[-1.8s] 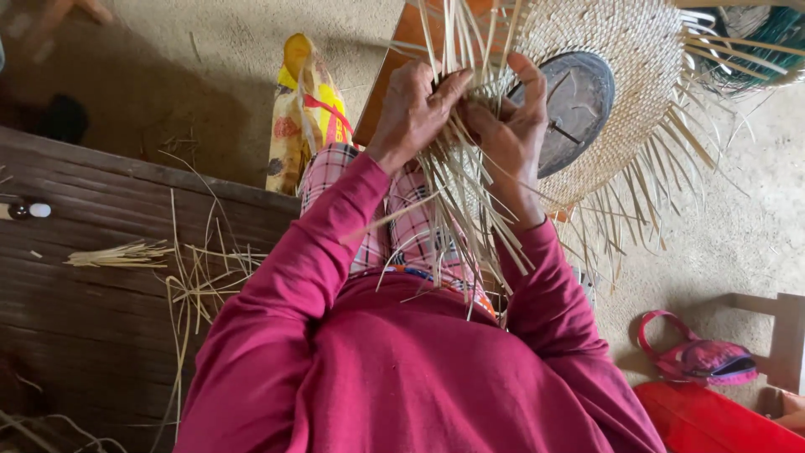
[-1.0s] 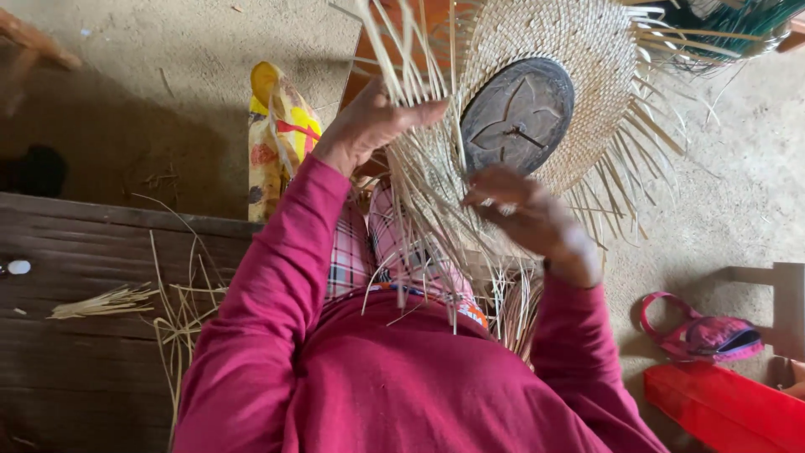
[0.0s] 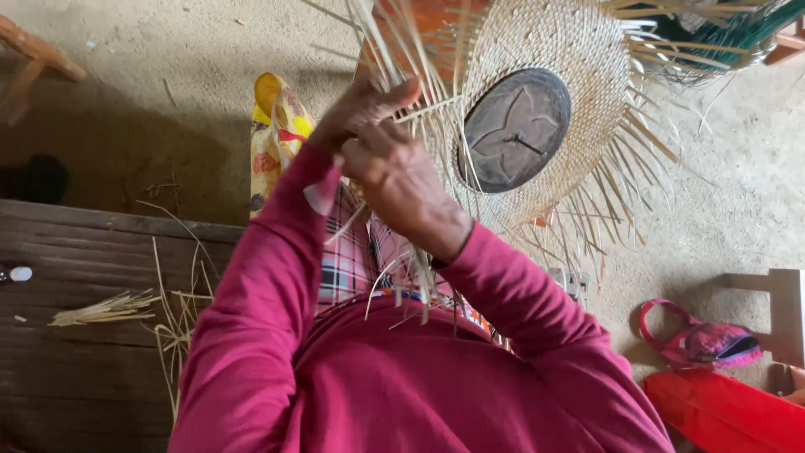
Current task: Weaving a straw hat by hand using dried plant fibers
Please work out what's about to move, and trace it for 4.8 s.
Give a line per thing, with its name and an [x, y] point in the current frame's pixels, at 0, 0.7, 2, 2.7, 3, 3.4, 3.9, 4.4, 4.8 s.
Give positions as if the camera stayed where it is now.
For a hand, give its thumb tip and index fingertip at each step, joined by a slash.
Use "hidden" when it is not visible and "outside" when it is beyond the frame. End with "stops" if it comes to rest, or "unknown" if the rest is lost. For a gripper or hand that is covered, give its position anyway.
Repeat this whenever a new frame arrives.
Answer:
left hand: [415, 96]/[390, 114] [400, 129]/[400, 138] [400, 119]/[401, 124] [411, 120]/[416, 105] [408, 115]/[408, 120] [413, 118]/[423, 108] [410, 115]/[417, 112] [415, 114]/[413, 111] [426, 120]/[435, 115]
right hand: [367, 151]/[362, 163] [444, 150]/[471, 83] [399, 105]/[406, 107] [426, 87]/[421, 91] [410, 106]/[417, 109] [416, 113]/[425, 117] [428, 83]/[426, 100] [420, 90]/[430, 98] [426, 76]/[429, 95]

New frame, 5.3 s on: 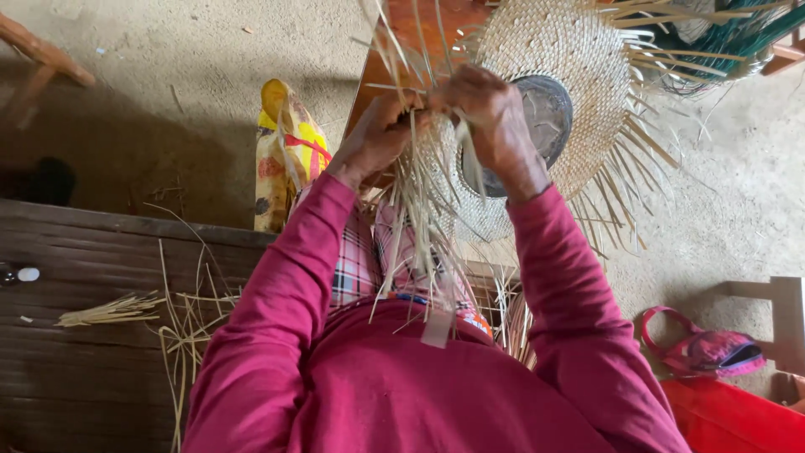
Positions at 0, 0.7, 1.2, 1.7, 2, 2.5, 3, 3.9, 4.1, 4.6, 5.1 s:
partly woven straw hat: [526, 126] [526, 126] [531, 124] [530, 125] [529, 124] [528, 125] [527, 126] [510, 133] stops
left hand: [429, 116]/[445, 107] [442, 112]/[452, 111] [443, 107]/[444, 118] [442, 107]/[434, 125] [445, 107]/[441, 121] [450, 109]/[445, 115] [442, 105]/[444, 110] [452, 105]/[432, 118] [455, 105]/[451, 111] [451, 103]/[455, 98] [459, 99]/[457, 105]
right hand: [450, 92]/[442, 97] [443, 78]/[452, 88] [447, 77]/[453, 78] [448, 103]/[456, 106] [448, 104]/[473, 85] [444, 105]/[461, 88] [452, 70]/[450, 85] [450, 114]/[449, 119] [448, 87]/[454, 98] [461, 102]/[467, 96] [470, 115]/[457, 120]

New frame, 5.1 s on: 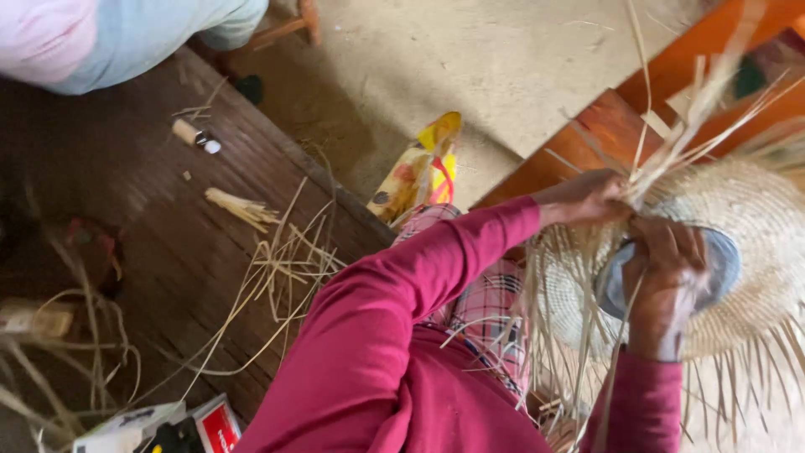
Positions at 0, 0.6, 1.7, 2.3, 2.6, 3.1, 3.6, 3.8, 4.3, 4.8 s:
partly woven straw hat: [673, 267] [696, 256] [690, 258] [694, 259] [685, 254] [694, 260] [696, 258] [697, 259] [701, 264] [706, 269]
left hand: [626, 209]/[622, 213] [637, 211]/[627, 208] [622, 209]/[597, 198] [632, 211]/[620, 210] [621, 208]/[613, 197] [633, 212]/[633, 193] [629, 211]/[643, 177] [639, 212]/[637, 183] [597, 182]/[573, 186] [579, 204]/[549, 195]
right hand: [648, 228]/[635, 225] [647, 202]/[661, 198] [652, 216]/[647, 220] [681, 186]/[669, 189] [684, 212]/[679, 211] [665, 200]/[660, 195] [658, 197]/[666, 202] [658, 203]/[661, 204] [647, 233]/[638, 226] [537, 207]/[532, 202]

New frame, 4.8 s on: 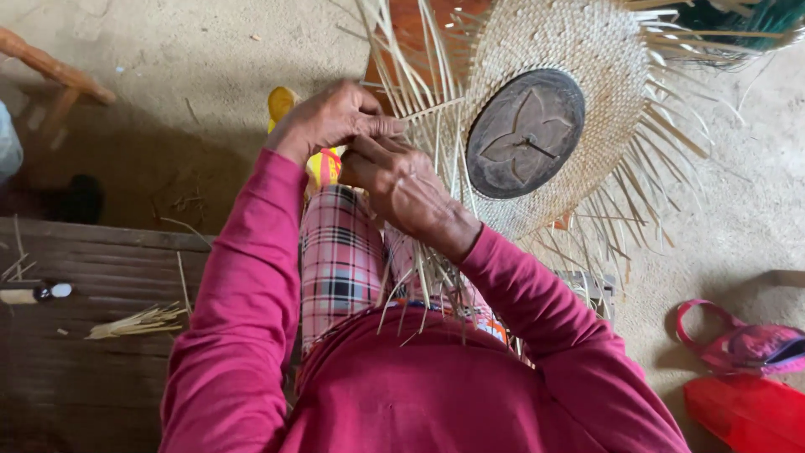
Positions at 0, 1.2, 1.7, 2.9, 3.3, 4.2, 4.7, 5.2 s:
left hand: [402, 132]/[374, 140] [394, 140]/[415, 124] [405, 125]/[406, 127] [417, 115]/[417, 123] [418, 115]/[427, 108] [423, 115]/[428, 103] [428, 118]/[413, 128] [437, 99]/[438, 112]
right hand: [351, 171]/[344, 170] [397, 95]/[422, 111] [420, 99]/[423, 87] [425, 110]/[437, 110] [415, 95]/[432, 88] [447, 82]/[437, 96] [449, 84]/[438, 96] [442, 97]/[442, 98]

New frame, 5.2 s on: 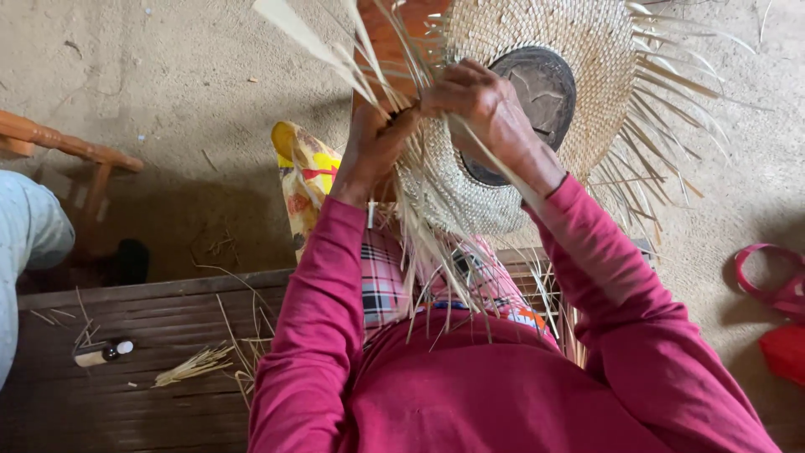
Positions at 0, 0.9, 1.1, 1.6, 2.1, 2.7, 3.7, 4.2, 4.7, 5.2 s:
left hand: [420, 106]/[423, 117] [426, 107]/[433, 103] [429, 101]/[414, 126] [429, 98]/[431, 100] [434, 97]/[434, 110] [436, 95]/[430, 111] [446, 92]/[422, 106] [447, 98]/[430, 100] [442, 97]/[389, 70] [392, 118]/[388, 114]
right hand: [425, 101]/[426, 102] [435, 81]/[438, 90] [430, 96]/[439, 103] [427, 84]/[449, 84] [449, 66]/[452, 79] [460, 67]/[458, 73] [464, 117]/[453, 112] [464, 100]/[456, 94] [448, 103]/[458, 98] [403, 125]/[396, 139]

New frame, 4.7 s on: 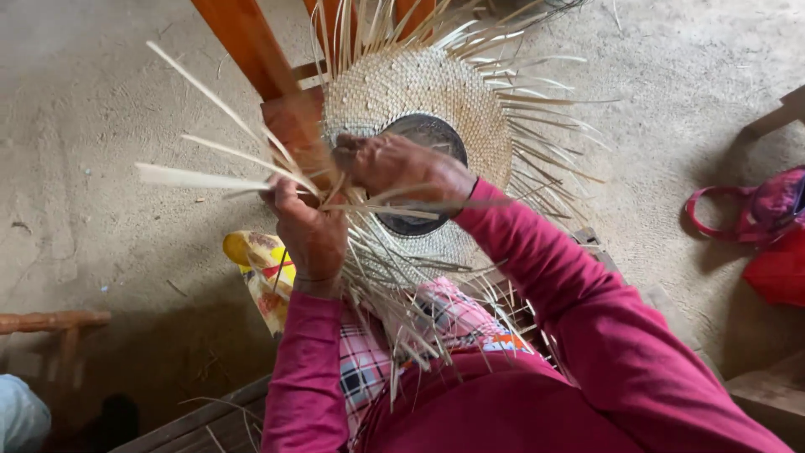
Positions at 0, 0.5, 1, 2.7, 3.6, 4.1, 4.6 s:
left hand: [345, 179]/[289, 174] [320, 204]/[315, 201] [318, 220]/[311, 236] [323, 215]/[324, 221] [313, 203]/[314, 194] [314, 202]/[325, 200] [322, 198]/[326, 179]
right hand: [346, 185]/[355, 178] [310, 218]/[310, 230] [299, 259]/[298, 265] [314, 211]/[316, 216] [322, 184]/[328, 186] [317, 176]/[330, 188] [321, 173]/[329, 170]

